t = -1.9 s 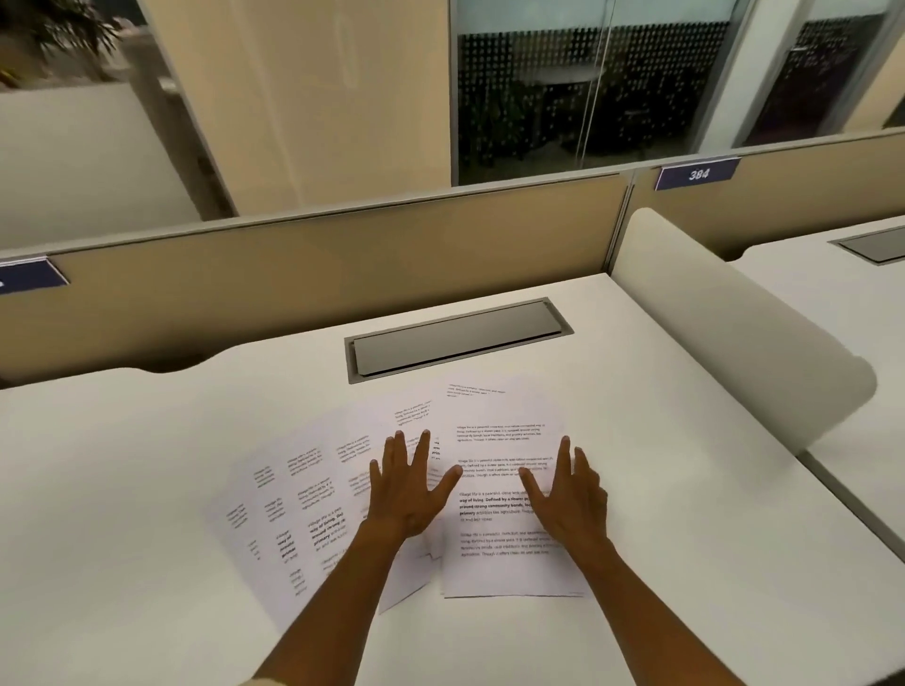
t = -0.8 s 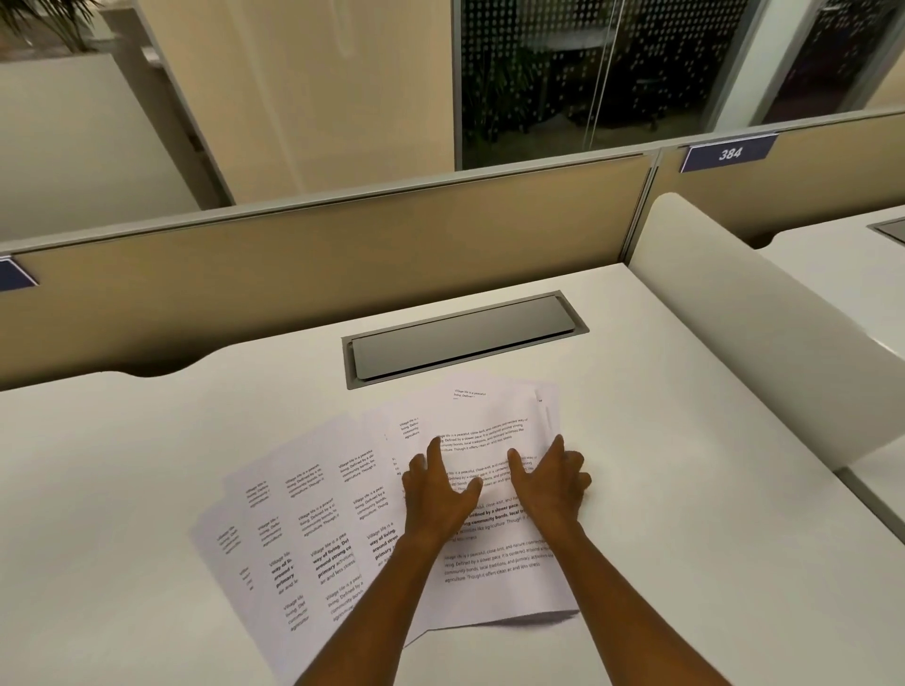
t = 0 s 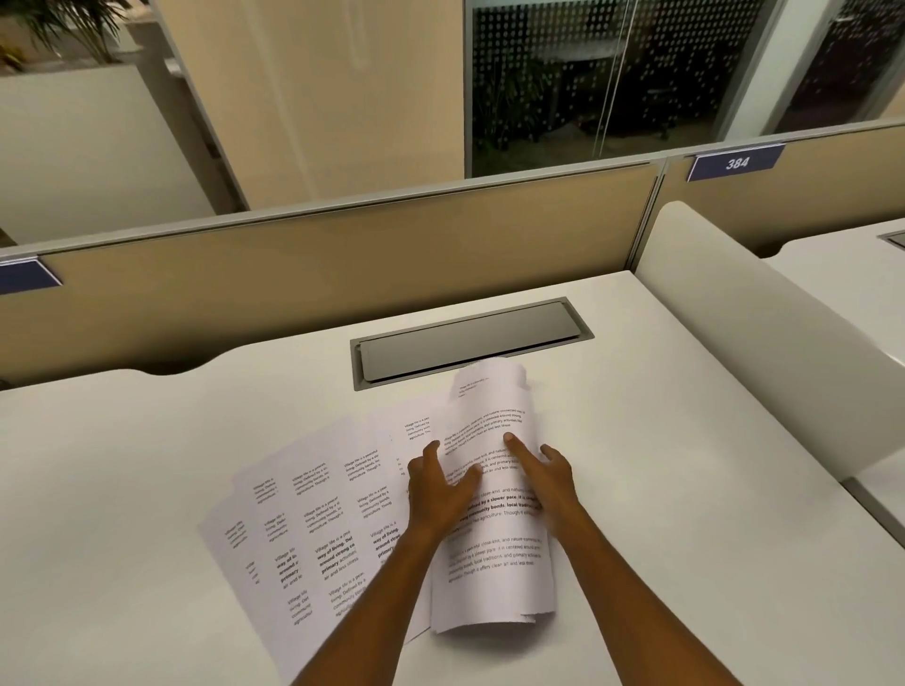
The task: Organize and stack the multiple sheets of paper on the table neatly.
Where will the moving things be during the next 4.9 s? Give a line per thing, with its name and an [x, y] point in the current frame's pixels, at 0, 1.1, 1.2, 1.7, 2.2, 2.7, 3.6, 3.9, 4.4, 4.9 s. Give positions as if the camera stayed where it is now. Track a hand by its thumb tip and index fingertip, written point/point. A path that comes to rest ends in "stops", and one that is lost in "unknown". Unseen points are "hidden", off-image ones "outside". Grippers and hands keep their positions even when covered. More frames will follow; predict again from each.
stack of printed white paper sheets: [484, 498] [480, 507] [476, 511] [466, 512] [455, 512] [438, 518] [399, 548] [371, 558] [333, 577] [322, 583]
left hand: [481, 464]/[439, 441] [464, 497]/[426, 472] [448, 498]/[413, 476] [438, 489]/[398, 472] [446, 476]/[396, 468] [417, 487]/[386, 480] [334, 551]/[316, 544] [308, 558]/[289, 563] [252, 551]/[246, 574] [265, 541]/[241, 559]
right hand: [505, 432]/[535, 446] [489, 469]/[528, 436] [504, 475]/[535, 441] [486, 462]/[522, 453] [461, 462]/[505, 450] [453, 468]/[493, 452] [415, 495]/[449, 473] [388, 501]/[421, 475] [338, 523]/[377, 493] [332, 530]/[373, 494]

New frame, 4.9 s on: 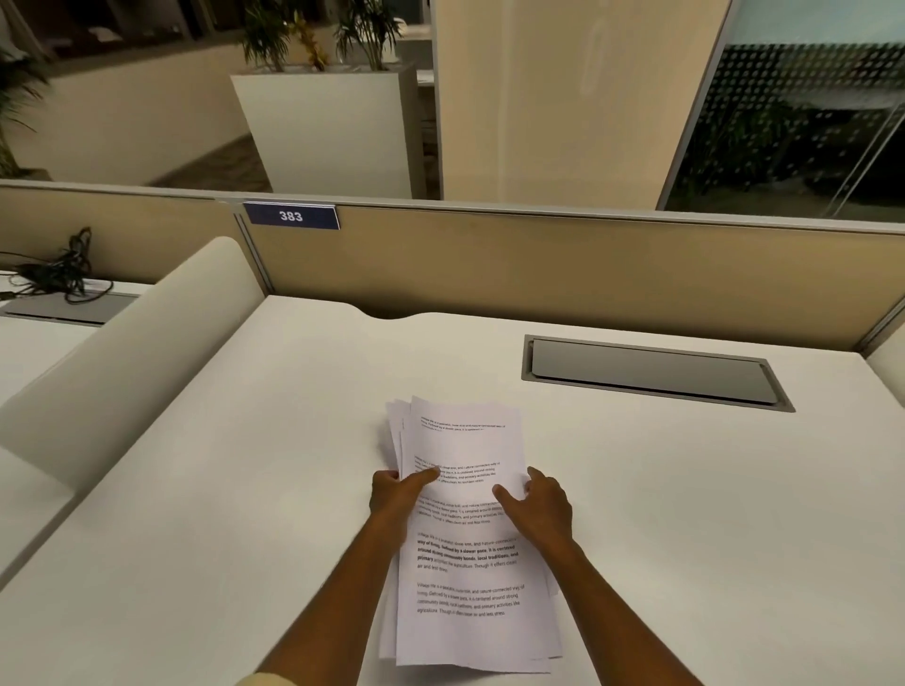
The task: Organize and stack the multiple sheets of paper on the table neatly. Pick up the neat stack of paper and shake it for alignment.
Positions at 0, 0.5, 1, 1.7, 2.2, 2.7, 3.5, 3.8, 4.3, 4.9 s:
stack of printed white paper sheets: [467, 526] [463, 527] [473, 502] [536, 411] [539, 426] [540, 435] stops
left hand: [446, 467]/[413, 476] [424, 494]/[416, 468] [447, 475]/[439, 441] [486, 400]/[471, 374] [490, 415]/[463, 386] [484, 432]/[479, 413] [494, 418]/[482, 402] [492, 373]/[481, 387] [486, 329]/[478, 362] [472, 336]/[488, 366]
right hand: [493, 484]/[526, 471] [497, 499]/[531, 483] [514, 483]/[547, 470] [587, 406]/[605, 398] [586, 425]/[611, 415] [587, 447]/[611, 435] [595, 443]/[615, 431] [603, 417]/[624, 412] [646, 358]/[635, 387] [642, 360]/[626, 385]

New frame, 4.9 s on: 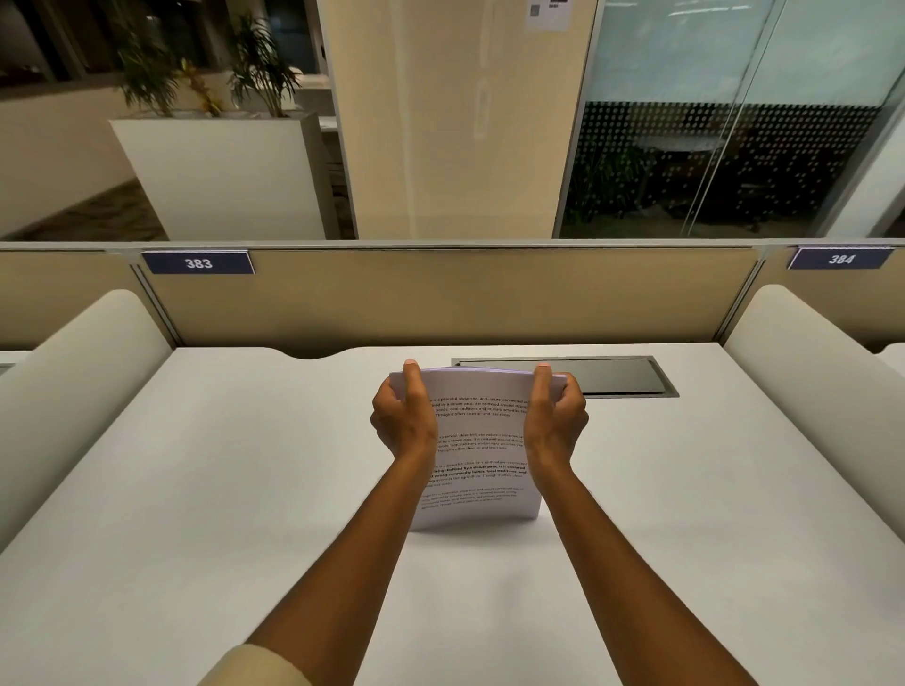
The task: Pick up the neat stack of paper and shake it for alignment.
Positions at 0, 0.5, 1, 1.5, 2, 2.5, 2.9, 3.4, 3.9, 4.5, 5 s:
stack of printed white paper sheets: [478, 447] [477, 445] [477, 445] [474, 447] [475, 447] [477, 447] [486, 416] [472, 413] [489, 415] [482, 431] [476, 460]
left hand: [402, 362]/[420, 388] [400, 358]/[418, 386] [426, 381]/[426, 402] [434, 476]/[422, 453] [429, 471]/[425, 451] [431, 475]/[428, 456] [426, 418]/[431, 406] [425, 386]/[440, 387] [421, 420]/[409, 415] [402, 437]/[405, 424] [395, 464]/[396, 453]
right hand: [550, 365]/[540, 388] [542, 357]/[536, 385] [535, 368]/[535, 387] [508, 464]/[528, 441] [518, 462]/[532, 444] [521, 469]/[533, 454] [529, 425]/[562, 404] [544, 387]/[559, 375] [562, 380]/[565, 380] [567, 411]/[565, 404] [554, 464]/[557, 455]

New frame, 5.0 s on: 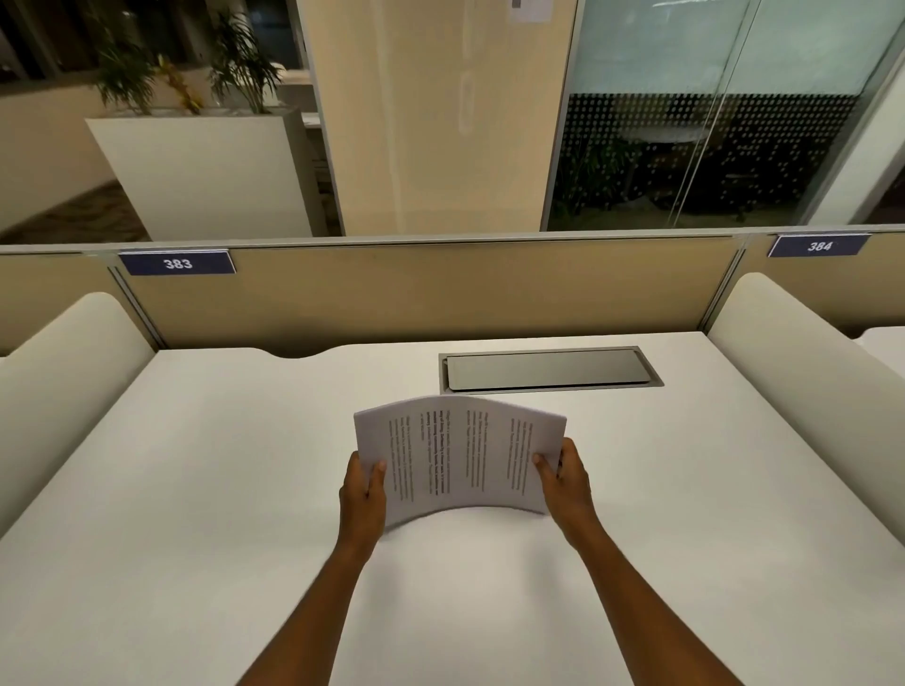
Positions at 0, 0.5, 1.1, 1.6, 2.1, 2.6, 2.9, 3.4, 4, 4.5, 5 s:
stack of printed white paper sheets: [461, 454] [457, 454] [464, 430] [469, 410] [478, 400] [472, 411] [467, 421] [463, 428] [464, 412] [461, 380] [462, 408]
left hand: [380, 460]/[381, 450] [377, 472]/[377, 456] [386, 416]/[387, 404] [398, 373]/[413, 370] [430, 354]/[418, 362] [413, 419]/[422, 412] [408, 421]/[417, 413] [402, 435]/[409, 424] [401, 413]/[407, 415] [408, 349]/[412, 359] [432, 363]/[427, 376]
right hand: [539, 455]/[541, 446] [536, 463]/[542, 450] [541, 441]/[549, 432] [547, 387]/[601, 355] [516, 370]/[518, 365] [521, 389]/[523, 382] [513, 410]/[518, 400] [511, 429]/[516, 420] [514, 415]/[522, 411] [526, 366]/[598, 326] [515, 369]/[520, 362]

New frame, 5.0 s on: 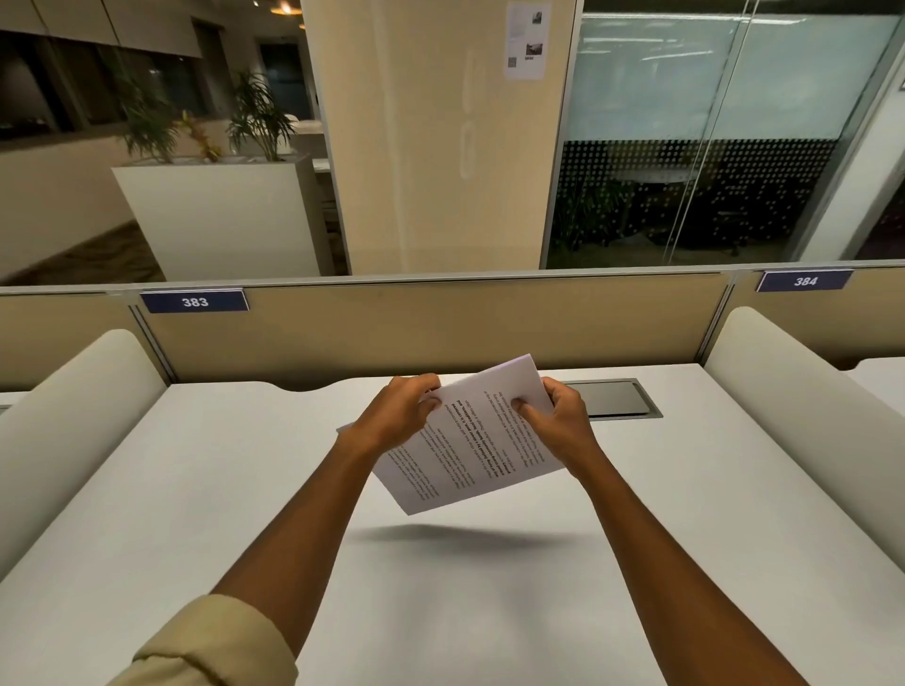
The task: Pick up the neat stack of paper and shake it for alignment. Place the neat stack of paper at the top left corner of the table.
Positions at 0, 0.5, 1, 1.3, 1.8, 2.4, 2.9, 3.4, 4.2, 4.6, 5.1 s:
stack of printed white paper sheets: [464, 438] [476, 448] [471, 462] [467, 486] [469, 486] [460, 481] [462, 476] [483, 481] [500, 457] [485, 473] [470, 490]
left hand: [435, 395]/[430, 407] [379, 446]/[379, 438] [381, 466]/[388, 456] [378, 486]/[382, 478] [375, 494]/[380, 486] [379, 434]/[382, 443] [409, 402]/[413, 410] [448, 389]/[446, 396] [437, 453]/[447, 460] [430, 481]/[422, 470] [414, 493]/[408, 491]
right hand: [514, 400]/[519, 394] [544, 417]/[545, 413] [539, 442]/[542, 435] [537, 471]/[541, 460] [537, 476]/[545, 463] [534, 480]/[545, 463] [543, 489]/[544, 472] [524, 463]/[522, 454] [540, 458]/[540, 453] [525, 466]/[529, 459] [523, 486]/[510, 478]

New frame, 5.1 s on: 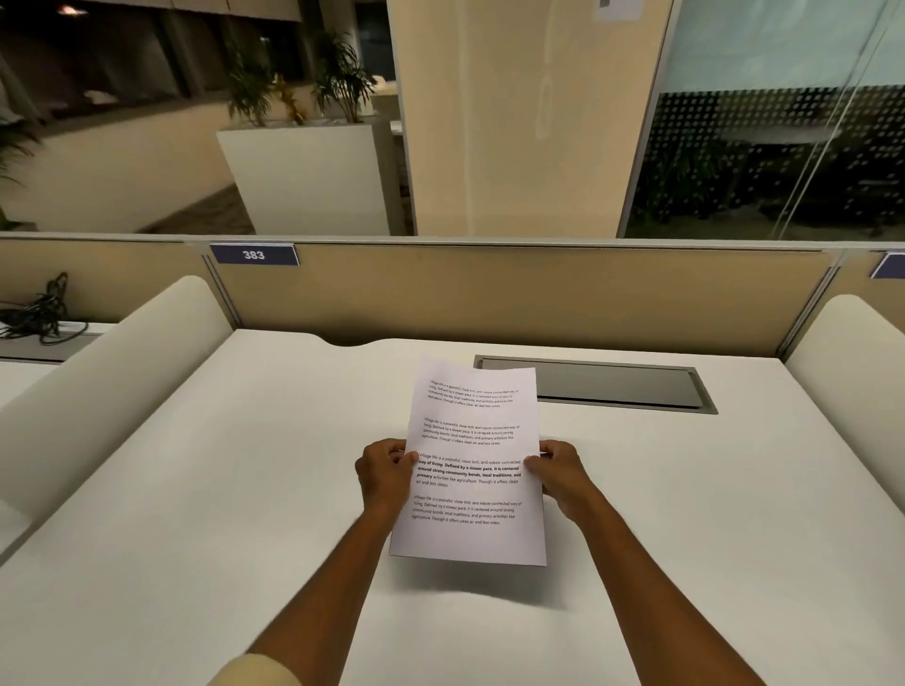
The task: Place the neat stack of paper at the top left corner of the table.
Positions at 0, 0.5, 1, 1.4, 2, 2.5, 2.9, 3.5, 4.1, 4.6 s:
stack of printed white paper sheets: [472, 460] [437, 450] [344, 424] [254, 403] [219, 379] [229, 368] [234, 372] stops
left hand: [415, 454]/[410, 451] [381, 445]/[374, 443] [290, 416]/[288, 412] [206, 393]/[205, 391] [181, 372]/[181, 371] [193, 359]/[197, 359] stops
right hand: [529, 464]/[517, 454] [490, 453]/[488, 442] [394, 433]/[399, 426] [298, 408]/[301, 402] [261, 386]/[248, 376] [265, 368]/[261, 366] [270, 370]/[271, 372] stops

